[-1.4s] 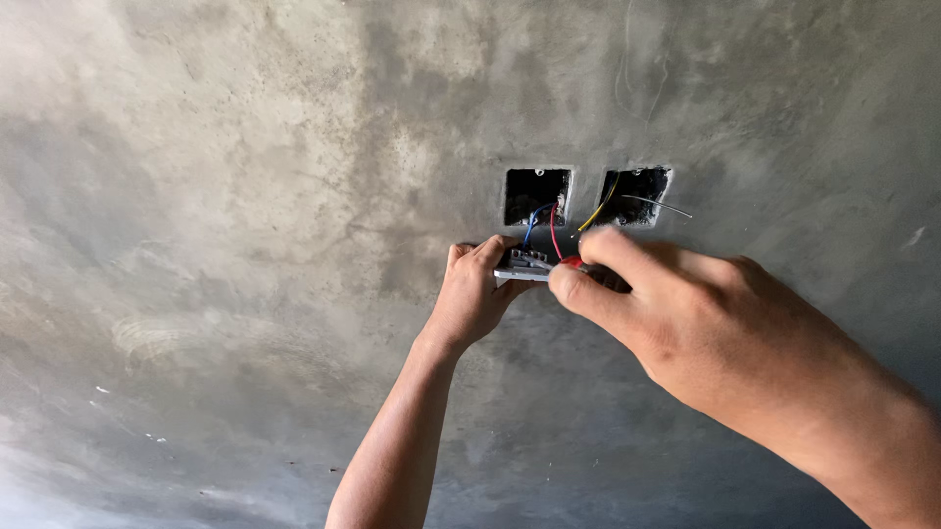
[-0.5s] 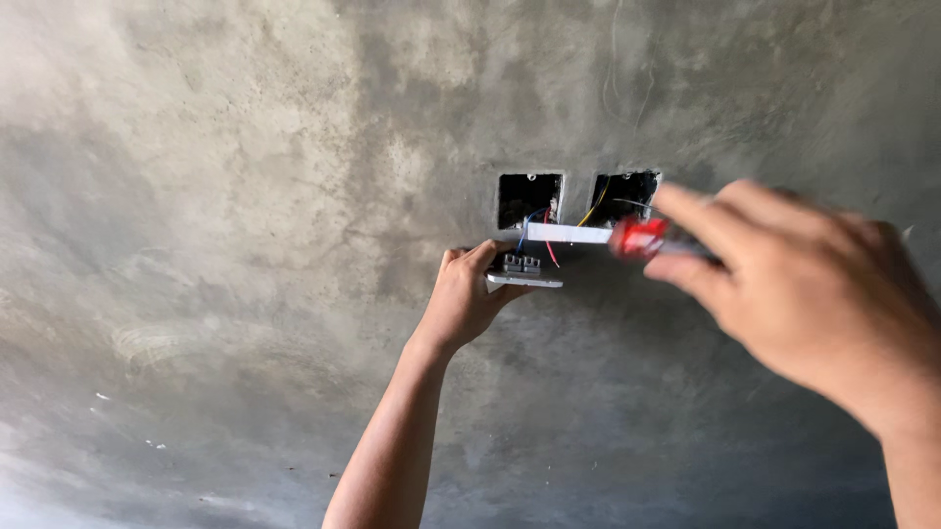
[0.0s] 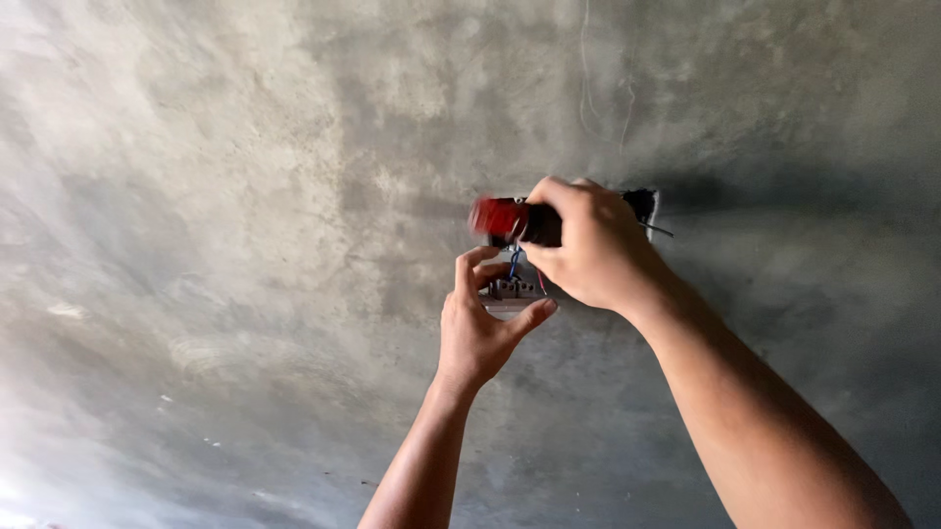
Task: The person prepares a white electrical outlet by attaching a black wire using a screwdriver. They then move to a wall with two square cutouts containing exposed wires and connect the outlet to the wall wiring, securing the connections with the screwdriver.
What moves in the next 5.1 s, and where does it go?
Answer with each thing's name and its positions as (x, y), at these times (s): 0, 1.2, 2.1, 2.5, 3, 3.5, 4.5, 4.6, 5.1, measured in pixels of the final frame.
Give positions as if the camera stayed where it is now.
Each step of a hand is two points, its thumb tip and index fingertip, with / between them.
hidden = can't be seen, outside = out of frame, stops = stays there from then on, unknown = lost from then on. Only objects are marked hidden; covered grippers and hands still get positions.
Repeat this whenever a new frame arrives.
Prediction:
red and black screwdriver: (500, 219) (489, 272) (505, 332) (552, 333) (532, 264) (523, 288) (516, 298) (518, 290) (504, 285)
white electrical outlet: (510, 295) (490, 314) (471, 297) (490, 308) (500, 299) (493, 296) (492, 307) (494, 308) (503, 311)
black wire: (656, 229) (655, 250) (628, 220) (536, 252) hidden hidden hidden hidden hidden
left hand: (555, 307)/(493, 248) (511, 322)/(444, 294) (476, 303)/(455, 272) (490, 310)/(466, 279) (495, 298)/(467, 267) (499, 298)/(472, 266) (503, 311)/(471, 270) stops
right hand: (522, 245)/(533, 214) (524, 280)/(532, 260) (503, 276)/(505, 276) (529, 303)/(542, 283) (534, 276)/(540, 262) (545, 278)/(530, 269) (552, 278)/(541, 264) (546, 275)/(542, 264) (534, 271)/(536, 260)

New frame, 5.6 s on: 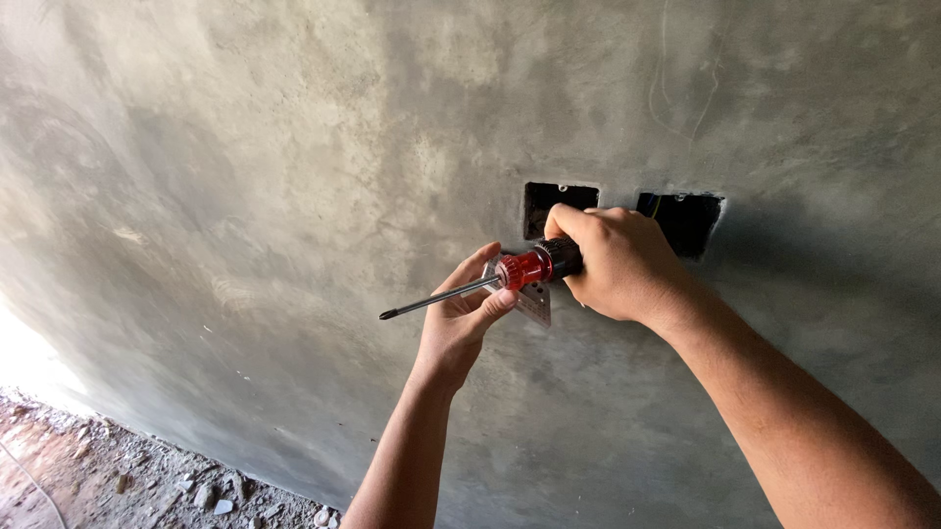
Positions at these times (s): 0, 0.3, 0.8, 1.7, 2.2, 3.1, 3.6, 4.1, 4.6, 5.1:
red and black screwdriver: (519, 270) (521, 269) (558, 274) (566, 328) (527, 331) (529, 322) (546, 323) (563, 317) (577, 241) (540, 237)
white electrical outlet: (525, 295) (522, 295) (514, 276) (516, 263) (516, 263) (525, 263) (523, 265) (523, 265) (524, 275) (516, 282)
left hand: (514, 296)/(493, 247) (518, 294)/(495, 248) (548, 294)/(474, 246) (541, 278)/(478, 232) (540, 277)/(477, 232) (549, 279)/(481, 237) (549, 280)/(480, 236) (548, 279)/(482, 236) (555, 289)/(483, 243) (552, 291)/(477, 253)
right hand: (564, 260)/(561, 244) (563, 260)/(560, 242) (574, 248)/(583, 233) (577, 385)/(599, 336) (535, 398)/(542, 343) (539, 396)/(526, 356) (552, 359)/(537, 317) (576, 368)/(600, 305) (566, 272)/(589, 231) (539, 259)/(557, 224)

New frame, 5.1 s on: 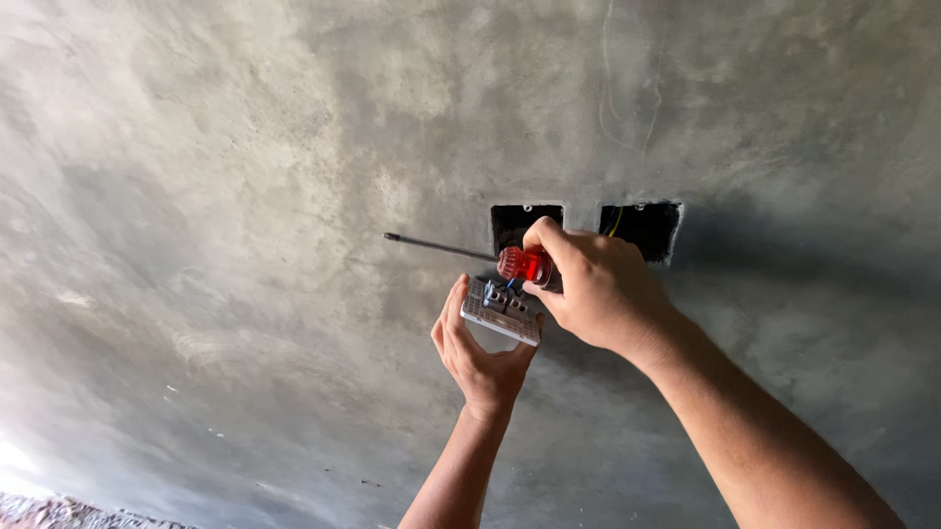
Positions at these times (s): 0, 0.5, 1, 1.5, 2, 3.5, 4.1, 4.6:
red and black screwdriver: (519, 264) (527, 261) (517, 266) (573, 227) (576, 362) (516, 354) (531, 341) (542, 344)
white electrical outlet: (501, 310) (505, 308) (509, 310) (506, 308) (498, 295) (511, 297) stops
left hand: (537, 314)/(461, 286) (540, 312)/(465, 281) (544, 316)/(469, 281) (539, 314)/(462, 283) (528, 297)/(452, 269) (526, 295)/(468, 270) (522, 289)/(462, 269) (515, 291)/(468, 263)
right hand: (522, 285)/(534, 251) (523, 284)/(542, 248) (526, 284)/(534, 252) (544, 263)/(565, 220) (601, 409)/(606, 366) (549, 438)/(533, 391) (531, 390)/(583, 343) (556, 417)/(576, 353)

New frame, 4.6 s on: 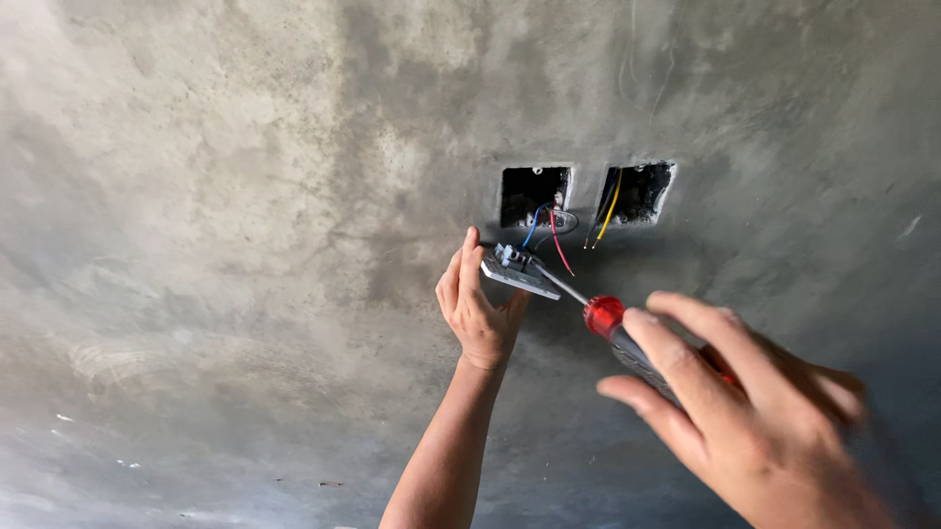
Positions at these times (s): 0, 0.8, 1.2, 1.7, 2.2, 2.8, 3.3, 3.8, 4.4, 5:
red and black screwdriver: (606, 316) (567, 267) (558, 263) (559, 266) (722, 306) (730, 368) (724, 368) (684, 367) (647, 360) (616, 343)
white electrical outlet: (519, 273) (512, 301) (519, 303) (527, 300) (539, 289) (542, 296) (543, 295) (542, 295) (546, 297) (538, 290)
left hand: (518, 272)/(476, 247) (526, 297)/(471, 276) (546, 302)/(477, 275) (552, 295)/(483, 271) (575, 290)/(511, 254) (545, 319)/(576, 260) (555, 312)/(574, 268) (553, 308)/(570, 268) (550, 306)/(572, 270) (541, 301)/(559, 264)
right hand: (628, 387)/(651, 319) (568, 271)/(577, 248) (567, 265)/(567, 241) (566, 259)/(569, 242) (706, 330)/(714, 284) (716, 404)/(735, 343) (736, 430)/(771, 371) (696, 430)/(720, 367) (686, 423)/(668, 382) (666, 386)/(654, 359)

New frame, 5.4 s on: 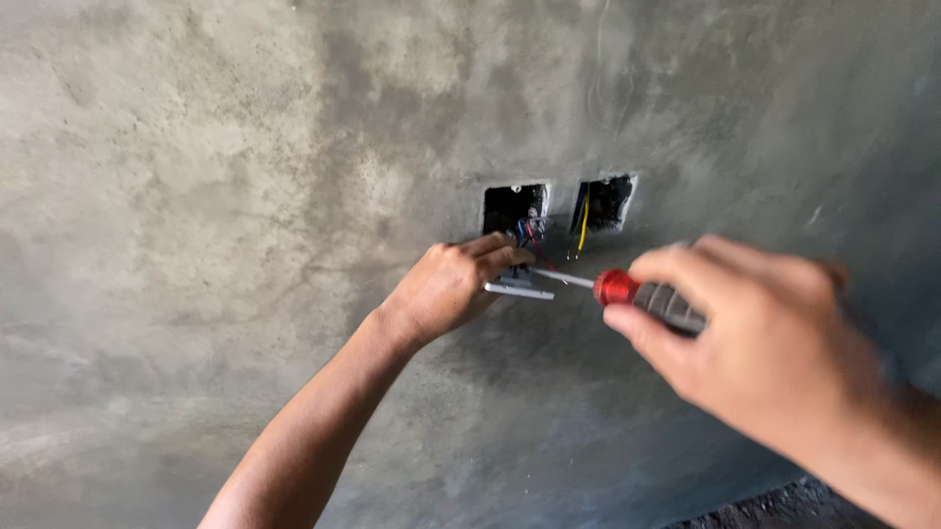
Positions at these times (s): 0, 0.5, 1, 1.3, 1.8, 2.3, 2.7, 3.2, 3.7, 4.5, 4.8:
red and black screwdriver: (616, 289) (600, 293) (599, 288) (617, 286) (590, 244) (542, 253) (541, 260) (558, 230) (555, 259) (653, 286) (652, 298)
white electrical outlet: (518, 284) (515, 282) (518, 289) (522, 285) (525, 292) (526, 296) (526, 305) (526, 311) (543, 308) (509, 291) (506, 293)
left hand: (515, 286)/(529, 253) (515, 295)/(527, 254) (517, 297)/(528, 263) (524, 294)/(533, 258) (526, 303)/(512, 246) (519, 305)/(513, 267) (512, 306)/(518, 272) (519, 309)/(523, 280) (538, 335)/(523, 278) (555, 303)/(468, 272) (549, 304)/(465, 274)
right hand: (616, 329)/(635, 277) (626, 326)/(641, 294) (642, 304)/(649, 289) (630, 307)/(657, 283) (582, 255)/(588, 230) (549, 251)/(562, 243) (546, 265)/(556, 251) (555, 244)/(564, 225) (559, 265)/(562, 249) (682, 320)/(682, 268) (674, 334)/(674, 281)

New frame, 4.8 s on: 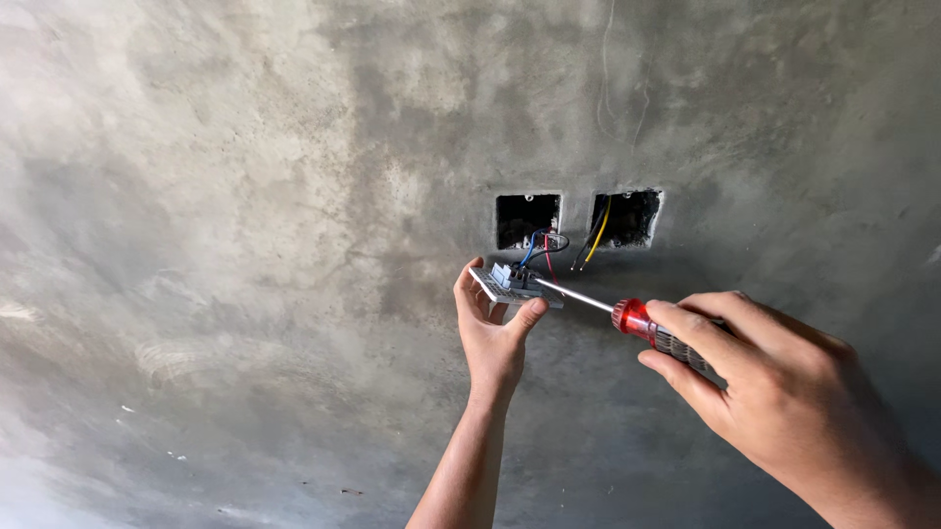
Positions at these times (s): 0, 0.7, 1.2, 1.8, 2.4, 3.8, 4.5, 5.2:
red and black screwdriver: (634, 317) (613, 316) (588, 305) (591, 316) (694, 252) (537, 247) (529, 234) (536, 238)
left hand: (546, 303)/(479, 259) (547, 301)/(477, 260) (537, 293)/(478, 263) (542, 290)/(480, 260) (534, 294)/(459, 249) (522, 307)/(505, 273) (530, 307)/(513, 273) (534, 310)/(516, 274)
right hand: (650, 361)/(661, 305) (631, 360)/(673, 326) (608, 348)/(640, 306) (623, 337)/(610, 324) (690, 310)/(742, 253) (533, 263)/(548, 250) (530, 265)/(537, 247) (529, 267)/(537, 246)

